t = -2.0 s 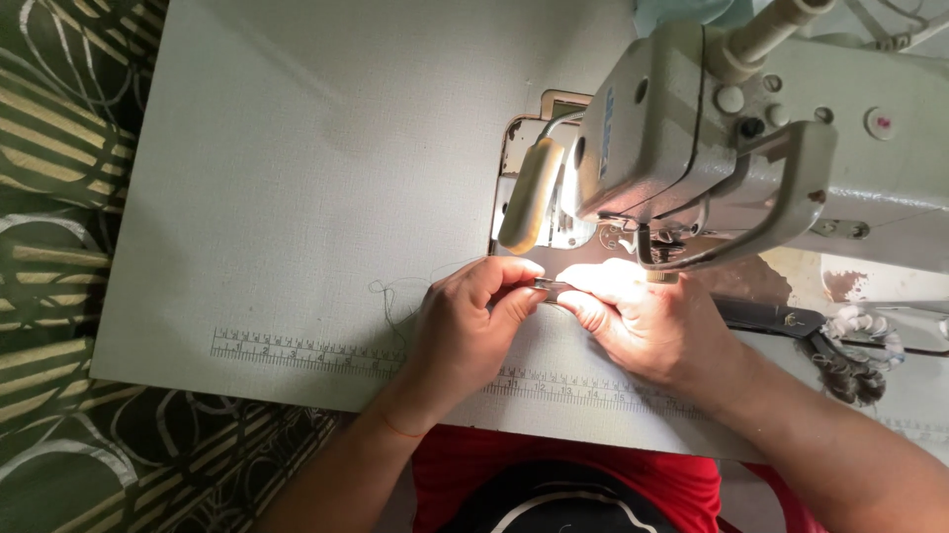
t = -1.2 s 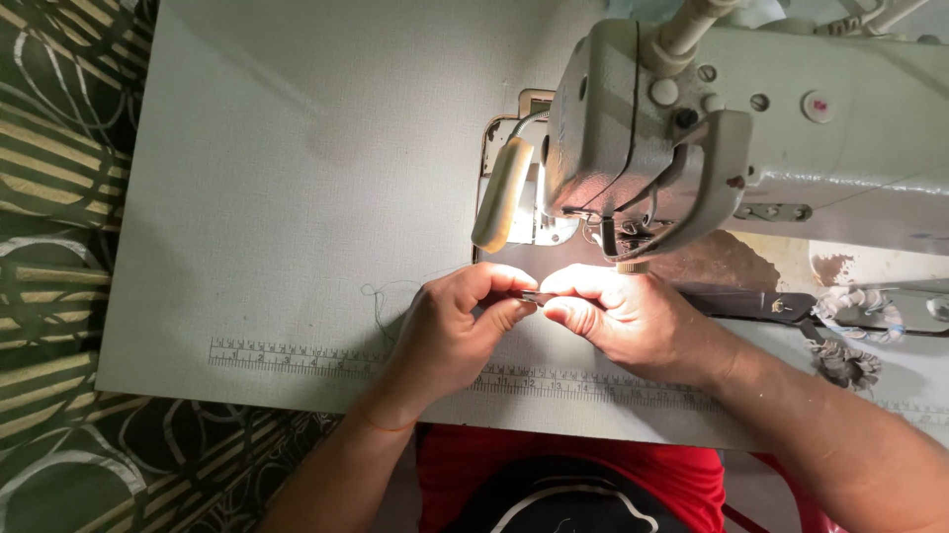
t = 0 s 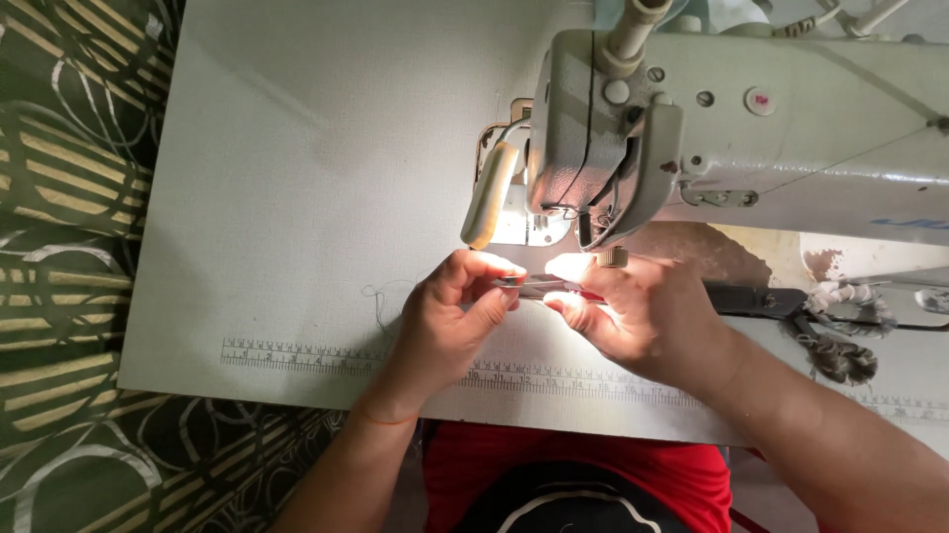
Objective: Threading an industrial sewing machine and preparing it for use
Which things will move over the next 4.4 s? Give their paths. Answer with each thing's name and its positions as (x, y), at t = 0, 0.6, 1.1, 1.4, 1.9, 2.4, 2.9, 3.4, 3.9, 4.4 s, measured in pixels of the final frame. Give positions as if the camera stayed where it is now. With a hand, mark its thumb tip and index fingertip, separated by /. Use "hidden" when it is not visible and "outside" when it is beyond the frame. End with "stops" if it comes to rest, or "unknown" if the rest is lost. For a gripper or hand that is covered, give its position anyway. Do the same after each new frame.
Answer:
small metal bobbin: (510, 281) (512, 294) (516, 301) (520, 303) (519, 288) stops
red-handled thread snips: (560, 287) (552, 299) (551, 305) (553, 306) (559, 293) (550, 300) (554, 299) (555, 291) (551, 301) (563, 294)
left hand: (511, 290)/(509, 277) (515, 293)/(517, 283) (523, 297)/(525, 290) (525, 298)/(531, 294) (521, 295)/(522, 282) (519, 293)/(522, 285) (524, 299)/(527, 291) (518, 296)/(518, 288) (530, 303)/(529, 295) (523, 297)/(525, 290)
right hand: (562, 305)/(572, 293) (548, 304)/(537, 296) (540, 309)/(534, 306) (537, 307)/(534, 316) (553, 300)/(553, 293) (543, 311)/(535, 304) (534, 303)/(525, 301) (551, 297)/(542, 287) (540, 305)/(528, 297) (554, 301)/(551, 299)

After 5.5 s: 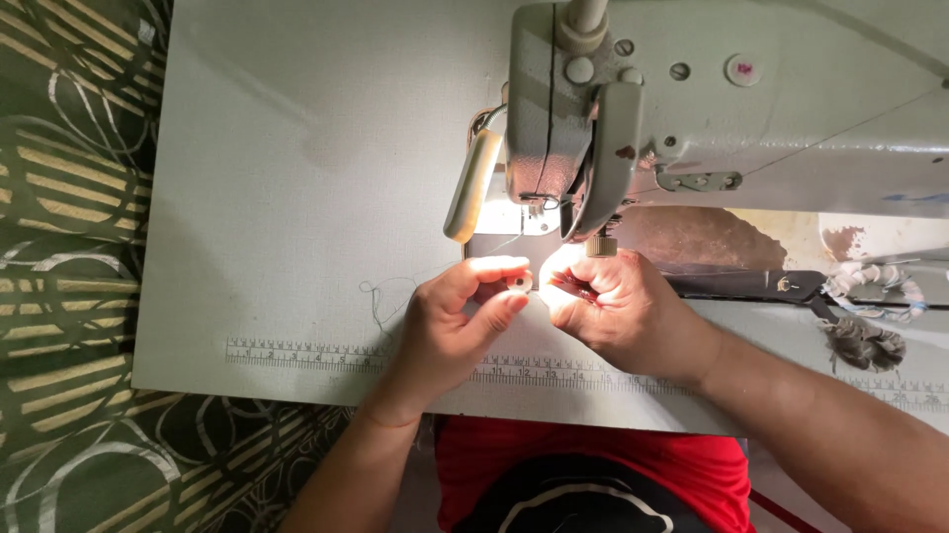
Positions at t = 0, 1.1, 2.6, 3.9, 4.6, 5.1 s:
small metal bobbin: (519, 281) (525, 290) (537, 294) (499, 262) (510, 287) (499, 281)
red-handled thread snips: (578, 289) (590, 280) (588, 291) (551, 283) (551, 301) (557, 296)
left hand: (522, 291)/(527, 268) (534, 297)/(531, 279) (535, 293)/(543, 289) (492, 266)/(504, 254) (498, 287)/(508, 278) (494, 280)/(506, 272)
right hand: (537, 296)/(570, 314) (556, 299)/(583, 319) (550, 297)/(575, 323) (553, 297)/(560, 285) (547, 314)/(551, 312) (546, 304)/(554, 309)

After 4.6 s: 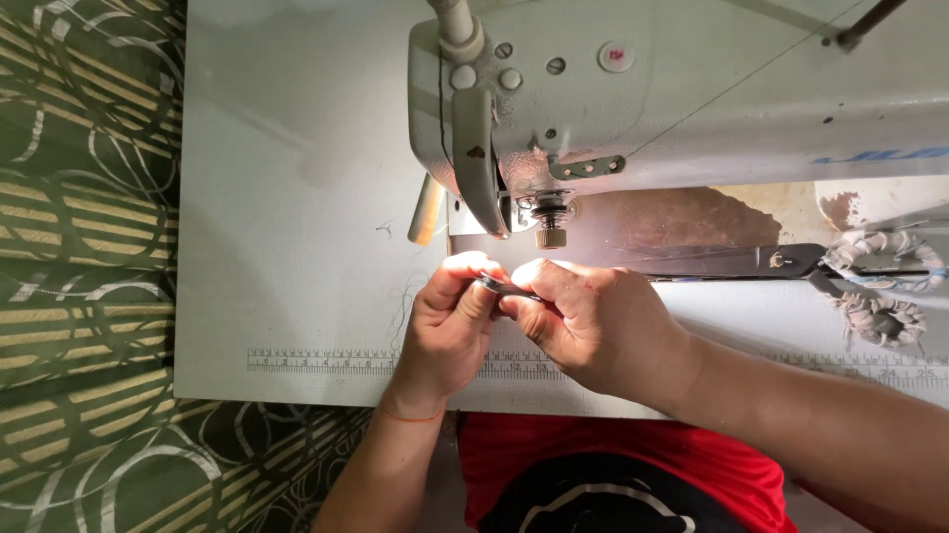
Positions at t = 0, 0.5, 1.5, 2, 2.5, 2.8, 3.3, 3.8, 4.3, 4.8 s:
left hand: (478, 283)/(488, 274) (474, 277)/(485, 269) (477, 282)/(487, 270) (474, 282)/(484, 270) (484, 287)/(492, 276) (489, 286)/(498, 278) (488, 285)/(498, 277) (481, 283)/(488, 268) (495, 296)/(500, 276) (484, 287)/(493, 268)
right hand: (518, 305)/(526, 304) (510, 296)/(522, 300) (518, 301)/(519, 307) (513, 301)/(511, 313) (520, 300)/(519, 313) (519, 301)/(526, 314) (507, 292)/(529, 322) (519, 295)/(514, 318) (519, 300)/(524, 318) (512, 281)/(513, 308)

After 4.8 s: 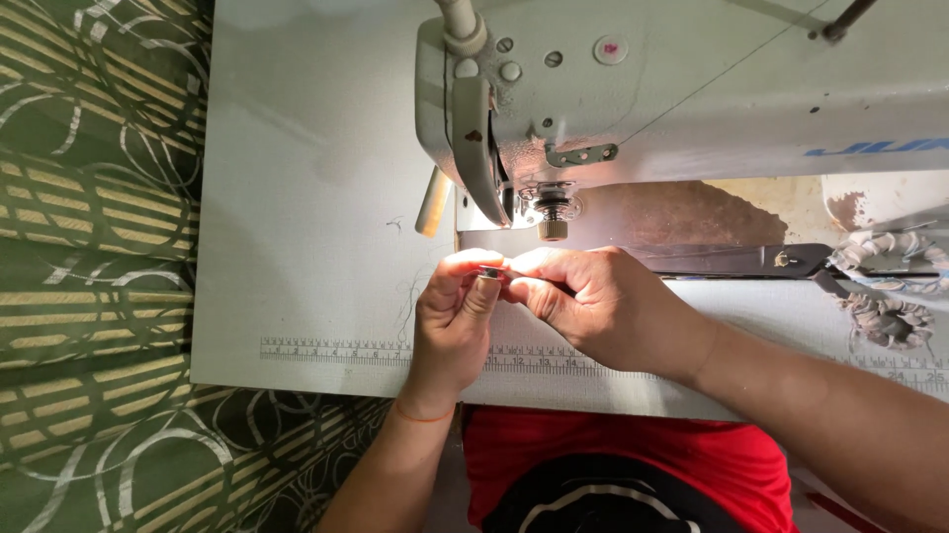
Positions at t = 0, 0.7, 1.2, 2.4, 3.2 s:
small metal bobbin: (489, 272) (501, 274) (516, 274) stops
red-handled thread snips: (531, 278) (557, 275) (550, 256) (556, 256) (551, 266)
left hand: (488, 279)/(497, 261) (504, 281)/(513, 267) (517, 280)/(510, 251) (499, 270)/(517, 287) (490, 282)/(498, 327)
right hand: (513, 272)/(514, 298) (537, 301)/(561, 302) (531, 284)/(546, 300) (535, 283)/(528, 289) (528, 290)/(530, 281)

